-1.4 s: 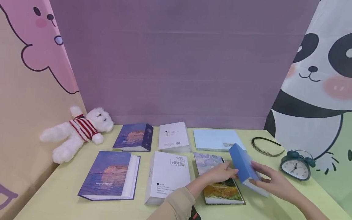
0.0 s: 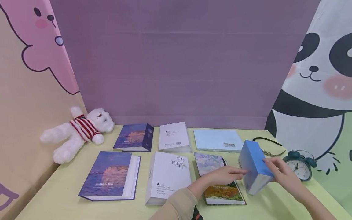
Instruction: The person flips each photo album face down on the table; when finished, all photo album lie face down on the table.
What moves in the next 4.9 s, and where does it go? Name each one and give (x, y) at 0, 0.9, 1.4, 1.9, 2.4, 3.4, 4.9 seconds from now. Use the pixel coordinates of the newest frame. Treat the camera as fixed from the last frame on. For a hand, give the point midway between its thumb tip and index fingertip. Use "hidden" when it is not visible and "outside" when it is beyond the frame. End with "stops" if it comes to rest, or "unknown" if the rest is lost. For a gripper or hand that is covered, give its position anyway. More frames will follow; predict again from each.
blue Polaroid photo album: (254, 166) (260, 175) stops
landscape painting photo album: (219, 179) (219, 179) (219, 179) (219, 179) (219, 179) (219, 179) (216, 170)
left hand: (250, 171) (251, 185) (252, 184) (251, 179) (237, 168) (205, 163) (208, 159)
right hand: (267, 160) (275, 170) (273, 171) (272, 168) (258, 161) (221, 175) (223, 171)

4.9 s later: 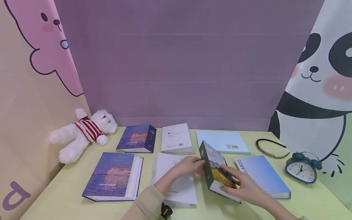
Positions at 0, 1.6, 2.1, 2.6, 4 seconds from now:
left hand: (211, 160) (215, 153) (217, 164) (215, 168) (214, 172)
right hand: (225, 172) (229, 162) unknown

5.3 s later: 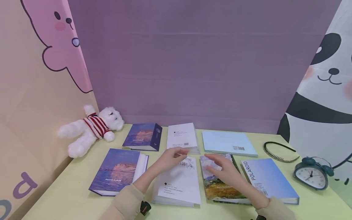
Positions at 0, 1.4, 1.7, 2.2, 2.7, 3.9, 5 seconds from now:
white photo album: (177, 180) (176, 178) (175, 176) (173, 174) (171, 172) (165, 165) (179, 164)
left hand: (194, 152) (170, 163) (168, 160) (167, 158) (166, 154) (165, 146) (176, 152)
right hand: (210, 159) (191, 175) (187, 172) (185, 170) (184, 169) (179, 154) (188, 151)

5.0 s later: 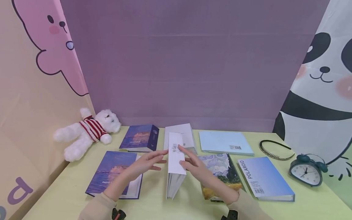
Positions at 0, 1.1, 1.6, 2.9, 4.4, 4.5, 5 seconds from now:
white photo album: (176, 165) (170, 172) stops
left hand: (173, 152) (168, 163) (168, 165) (171, 168) (124, 152) (122, 153) (114, 159)
right hand: (185, 151) (189, 165) (191, 167) (192, 166) (142, 161) (138, 164) (134, 172)

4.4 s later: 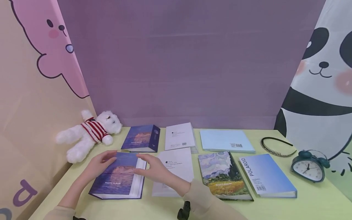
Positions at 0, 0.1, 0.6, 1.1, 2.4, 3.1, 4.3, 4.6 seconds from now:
purple seascape photo album: (119, 175) (119, 175) (119, 175) (120, 174) (118, 169) (116, 165) (126, 161) (132, 162)
left hand: (126, 153) (123, 153) (116, 160) (117, 161) (115, 150) (115, 149) (131, 152) (134, 156)
right hand: (143, 160) (140, 164) (136, 172) (138, 177) (133, 171) (128, 166) (139, 149) (146, 151)

